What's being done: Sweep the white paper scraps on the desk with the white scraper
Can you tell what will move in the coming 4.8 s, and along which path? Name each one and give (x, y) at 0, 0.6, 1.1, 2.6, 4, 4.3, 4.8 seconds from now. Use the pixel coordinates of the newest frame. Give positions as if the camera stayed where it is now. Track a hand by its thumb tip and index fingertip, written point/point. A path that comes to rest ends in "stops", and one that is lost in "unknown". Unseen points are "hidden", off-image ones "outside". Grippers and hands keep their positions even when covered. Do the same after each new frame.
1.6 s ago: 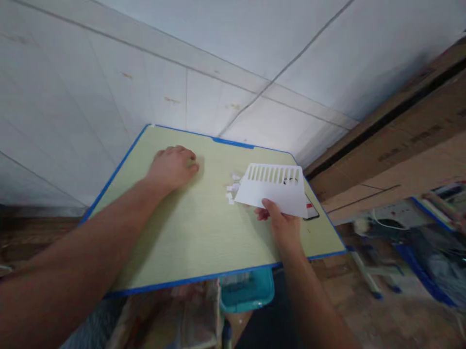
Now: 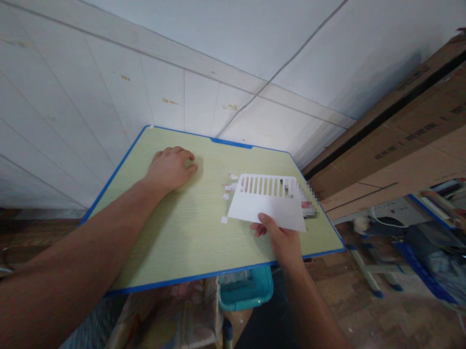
white slotted plastic scraper: (267, 202) (263, 203) (259, 207) (274, 219) (273, 188) (269, 188) (270, 192)
small square white paper scrap: (224, 220) (220, 228) (228, 243) (246, 268) hidden hidden outside
left hand: (194, 164)/(193, 161) (194, 164)/(193, 161) (194, 164)/(193, 161) (193, 164)/(191, 160) (164, 179)/(157, 165) (157, 188)/(158, 174) (163, 200)/(162, 183)
right hand: (256, 211)/(257, 225) (254, 218)/(254, 233) (256, 223)/(260, 235) (273, 233)/(277, 241) (261, 197)/(262, 200) (258, 196)/(261, 201) (258, 200)/(262, 202)

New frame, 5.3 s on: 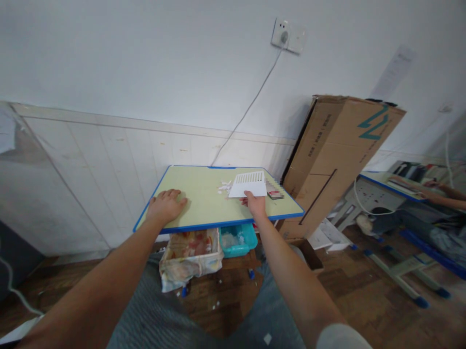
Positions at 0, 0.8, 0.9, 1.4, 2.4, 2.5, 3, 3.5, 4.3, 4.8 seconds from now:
white slotted plastic scraper: (248, 184) (247, 188) (248, 187) (246, 190) (251, 198) (259, 202) (249, 213) (247, 210) (236, 209) (256, 190)
right hand: (243, 191)/(245, 192) (244, 194)/(245, 194) (244, 194)/(247, 194) (243, 196)/(247, 196) (247, 206)/(249, 211) (251, 207)/(251, 214) (239, 217)/(240, 224) (237, 216)/(237, 222) (230, 216)/(232, 221) (249, 195)/(248, 200)

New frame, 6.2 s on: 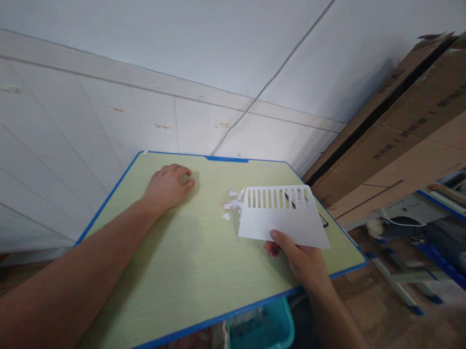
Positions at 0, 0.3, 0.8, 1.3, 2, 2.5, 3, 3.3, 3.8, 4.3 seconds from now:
white slotted plastic scraper: (281, 215) (277, 217) (279, 220) (282, 218) (293, 215) (284, 217) (287, 224) (278, 220) (274, 220) (269, 223)
right hand: (267, 227)/(271, 243) (266, 232)/(269, 250) (268, 239)/(272, 259) (270, 232)/(272, 249) (280, 227)/(283, 241) (272, 230)/(275, 245) (272, 236)/(270, 254) (264, 231)/(263, 250) (262, 233)/(266, 256) (258, 242)/(263, 262)

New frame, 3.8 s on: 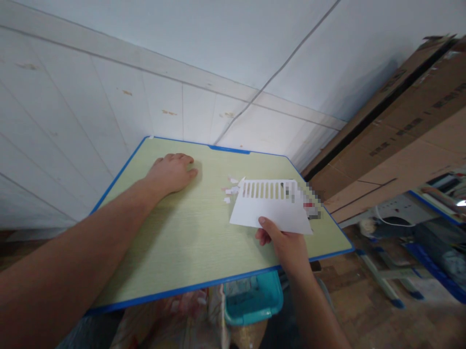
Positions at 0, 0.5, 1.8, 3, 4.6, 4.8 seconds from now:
white slotted plastic scraper: (269, 205) (265, 206) (260, 223) (294, 206) (263, 224) (256, 228)
right hand: (258, 216)/(260, 236) (254, 222)/(257, 240) (248, 241)/(257, 268) (286, 214)/(287, 220) (251, 241)/(254, 265) (247, 243)/(250, 268)

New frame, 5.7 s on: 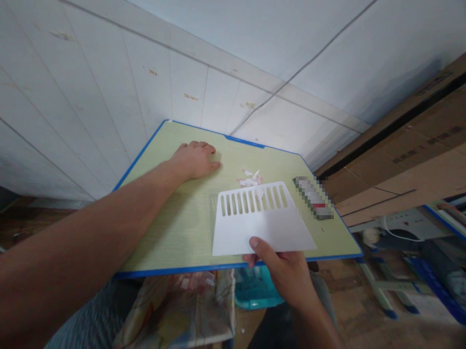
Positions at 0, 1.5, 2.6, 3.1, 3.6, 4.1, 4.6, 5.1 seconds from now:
white slotted plastic scraper: (258, 219) (297, 215) (280, 217) (278, 222) (275, 227) (299, 195) (266, 168) (237, 160)
pile of white paper scraps: (250, 180) (250, 180) (250, 180) (250, 180) (250, 180) (250, 180) (235, 175) (229, 187)
left hand: (219, 163)/(213, 153) (219, 163)/(213, 153) (219, 163)/(214, 153) (220, 163)/(213, 153) (219, 163)/(213, 153) (216, 162)/(212, 154) (204, 155)/(208, 155) (194, 147)/(202, 147)
right hand: (250, 235)/(253, 259) (283, 225)/(283, 243) (267, 229)/(266, 252) (266, 236)/(267, 264) (265, 242)/(267, 270) (291, 203)/(291, 209) (258, 176)/(259, 181) (236, 171)/(235, 170)

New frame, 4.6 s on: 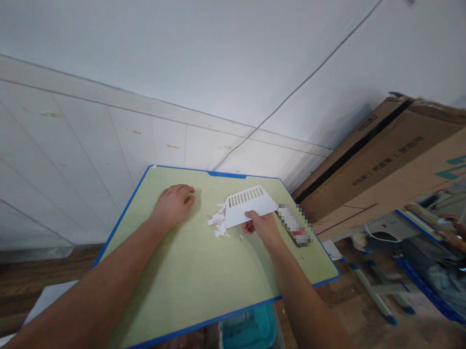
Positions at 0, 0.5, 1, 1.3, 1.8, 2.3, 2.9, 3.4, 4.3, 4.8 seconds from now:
white slotted plastic scraper: (248, 206) (222, 201) (234, 212) (252, 210) (270, 211) (283, 220) (285, 220) (281, 223) (286, 243) (274, 234)
pile of white paper scraps: (219, 221) (215, 231) (232, 234) (242, 236) (236, 222) stops
left hand: (191, 197)/(195, 193) (181, 192)/(189, 187) (181, 191)/(187, 189) (182, 192)/(186, 190) (182, 192)/(186, 190) (184, 191)/(187, 189) (187, 190)/(188, 188) (189, 190)/(190, 188) (195, 207)/(190, 194) (190, 217)/(183, 201)
right hand: (242, 214)/(243, 219) (221, 212)/(220, 212) (233, 221)/(233, 221) (250, 220)/(249, 224) (263, 219)/(263, 225) (273, 226)/(272, 234) (273, 225)/(274, 234) (272, 232)/(272, 237) (275, 251)/(275, 260) (266, 247)/(265, 257)

